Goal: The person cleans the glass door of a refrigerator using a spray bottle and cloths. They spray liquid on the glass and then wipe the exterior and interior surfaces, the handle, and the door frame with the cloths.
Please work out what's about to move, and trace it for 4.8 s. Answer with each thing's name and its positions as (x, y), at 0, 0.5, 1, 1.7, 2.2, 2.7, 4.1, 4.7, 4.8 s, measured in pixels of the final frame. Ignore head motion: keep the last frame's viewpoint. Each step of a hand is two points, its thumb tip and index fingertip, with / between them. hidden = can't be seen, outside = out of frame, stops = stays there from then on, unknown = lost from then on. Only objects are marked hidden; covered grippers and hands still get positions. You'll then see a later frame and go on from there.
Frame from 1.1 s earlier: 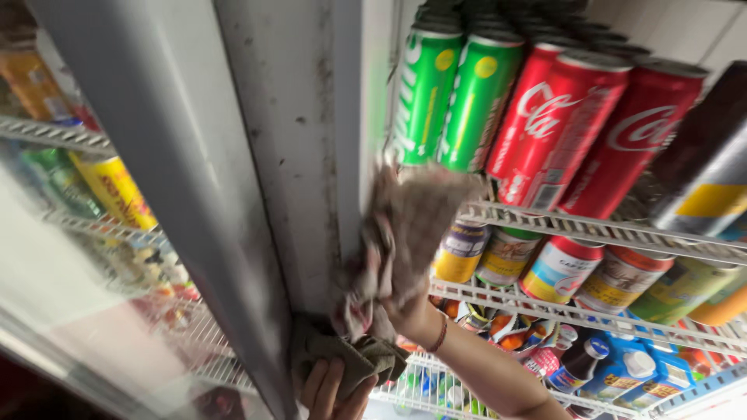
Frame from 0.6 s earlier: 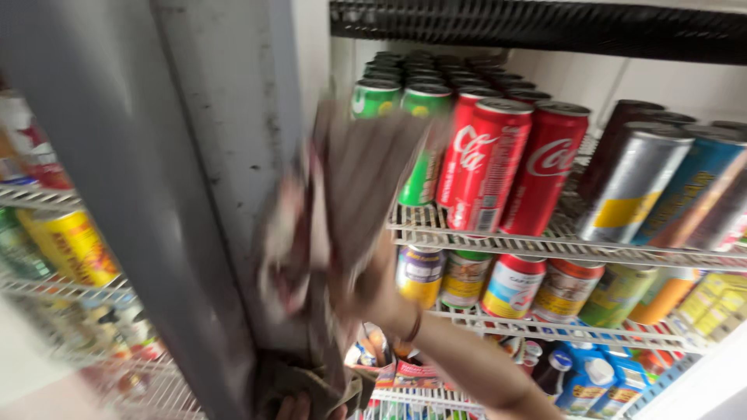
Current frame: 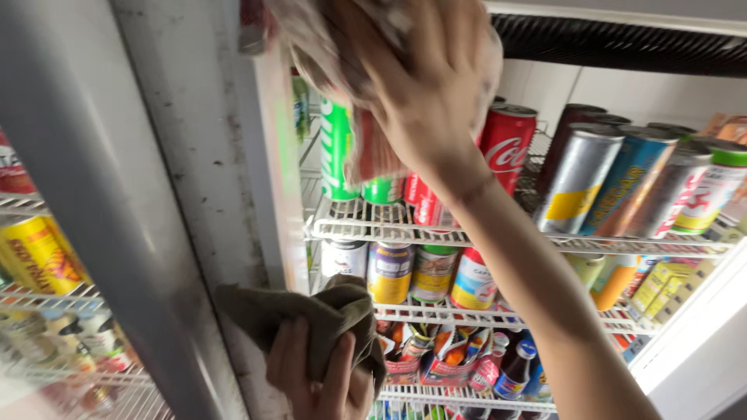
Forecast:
red and white checkered cloth: (368, 76) (482, 54) (592, 67) hidden hidden hidden outside outside outside
olive green cloth: (313, 321) (358, 208) (407, 201) (493, 250) (516, 332) outside outside outside outside
left hand: (336, 346)/(346, 331) (399, 243)/(402, 231) (438, 236)/(456, 225) (536, 293)/(542, 287) (548, 397)/(541, 374) outside/(533, 419) outside outside outside
right hand: (368, 73)/(368, 36) (471, 25)/(483, 4) (615, 41)/(625, 2) unknown

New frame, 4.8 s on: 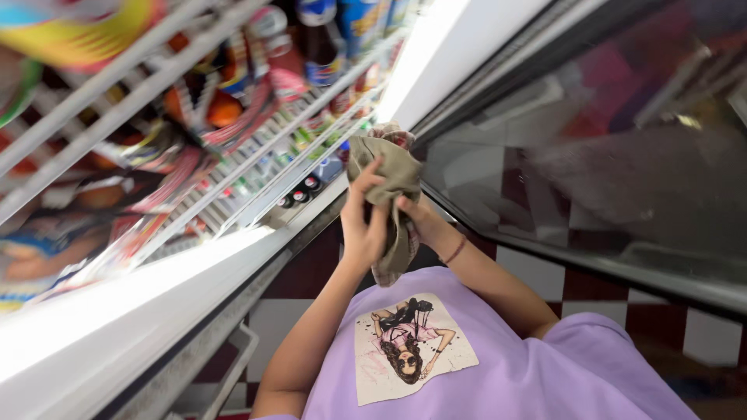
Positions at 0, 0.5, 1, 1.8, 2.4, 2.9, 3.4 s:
red and white checkered cloth: (394, 140) (523, 188) (591, 252) hidden hidden (512, 414) outside
olive green cloth: (389, 198) (509, 235) (581, 285) (649, 357) (589, 393) outside outside
glass refrigerator door: (595, 163) (595, 163) outside outside (741, 346) outside (382, 418)
left hand: (370, 193)/(363, 177) (520, 215)/(532, 198) (729, 347)/outside outside outside/(664, 400) outside outside
right hand: (407, 197)/(386, 175) (515, 218)/(504, 196) (637, 291)/(624, 266) (686, 327)/(711, 294) (620, 380)/(637, 342) outside/(524, 391) outside

